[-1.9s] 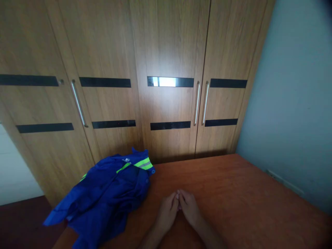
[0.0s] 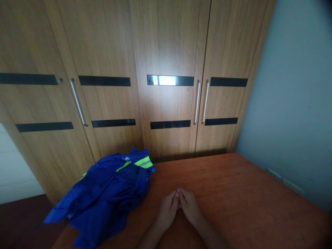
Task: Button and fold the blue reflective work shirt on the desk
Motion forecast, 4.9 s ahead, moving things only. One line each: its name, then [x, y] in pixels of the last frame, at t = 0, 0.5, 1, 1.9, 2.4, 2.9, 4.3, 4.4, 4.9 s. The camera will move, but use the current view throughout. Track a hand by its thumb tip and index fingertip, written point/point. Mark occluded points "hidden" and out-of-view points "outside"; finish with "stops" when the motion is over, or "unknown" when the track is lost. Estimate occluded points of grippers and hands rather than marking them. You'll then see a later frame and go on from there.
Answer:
blue reflective work shirt: [114, 187] [114, 187] [114, 187] [114, 179] [147, 196] [181, 213] [178, 222] [177, 222] [177, 220]
left hand: [179, 193]/[181, 204] [179, 193]/[182, 203] [156, 186]/[153, 163] [107, 166]/[99, 157] unknown

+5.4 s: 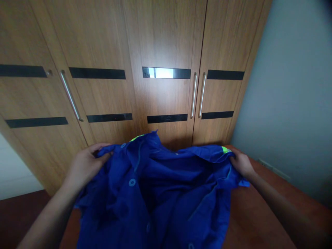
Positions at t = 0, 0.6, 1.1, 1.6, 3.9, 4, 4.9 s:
blue reflective work shirt: [161, 194] [162, 202] [167, 200] [164, 199] [170, 201] [169, 201] [165, 194]
right hand: [232, 158]/[226, 150] [216, 167]/[217, 168] [196, 129]/[193, 129] [191, 174]/[190, 167] [174, 169]/[177, 173] [172, 167]/[173, 168] [174, 173]/[173, 169]

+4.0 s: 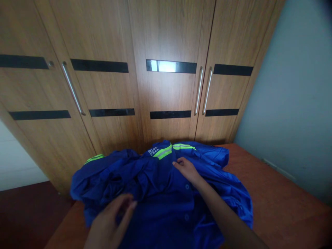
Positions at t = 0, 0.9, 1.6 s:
blue reflective work shirt: [171, 197] [167, 190] [169, 193]
right hand: [174, 164]/[175, 164] [176, 170]/[175, 166] [221, 189]/[215, 187]

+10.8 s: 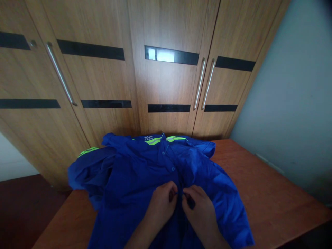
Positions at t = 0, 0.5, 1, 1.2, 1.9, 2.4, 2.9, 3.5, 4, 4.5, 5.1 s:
blue reflective work shirt: [169, 188] [169, 188] [170, 188] [169, 188] [170, 188] [170, 188] [170, 187] [170, 182] stops
left hand: [174, 197]/[178, 196] [174, 195]/[178, 196] [175, 195]/[179, 196] [178, 192]/[179, 195] [176, 196]/[177, 195] [175, 198]/[178, 199] [168, 186]/[175, 189] [172, 173]/[171, 173] [169, 165]/[169, 164] [170, 167]/[174, 165] [171, 168]/[173, 167]
right hand: [186, 197]/[181, 194] [185, 194]/[180, 192] [180, 198]/[176, 193] [181, 198]/[175, 196] [181, 190]/[181, 196] [183, 195]/[183, 202] [178, 181]/[175, 175] [181, 179]/[177, 179] [181, 162]/[180, 161] [178, 163]/[177, 161] [177, 165]/[174, 164]

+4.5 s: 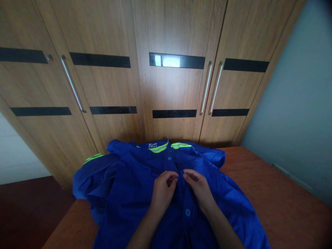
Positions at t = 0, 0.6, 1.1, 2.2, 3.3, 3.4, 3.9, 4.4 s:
left hand: [176, 179]/[180, 177] [177, 180]/[179, 179] [179, 179]/[179, 178] [178, 185]/[180, 180] [179, 184]/[176, 194] [179, 184]/[176, 195] [177, 179]/[178, 184] [177, 161]/[175, 164]
right hand: [184, 175]/[183, 172] [183, 177]/[179, 175] [183, 182]/[178, 178] [181, 179]/[181, 177] [178, 170]/[176, 169] [177, 170]/[176, 170] [182, 164]/[180, 164] [180, 165]/[178, 165]

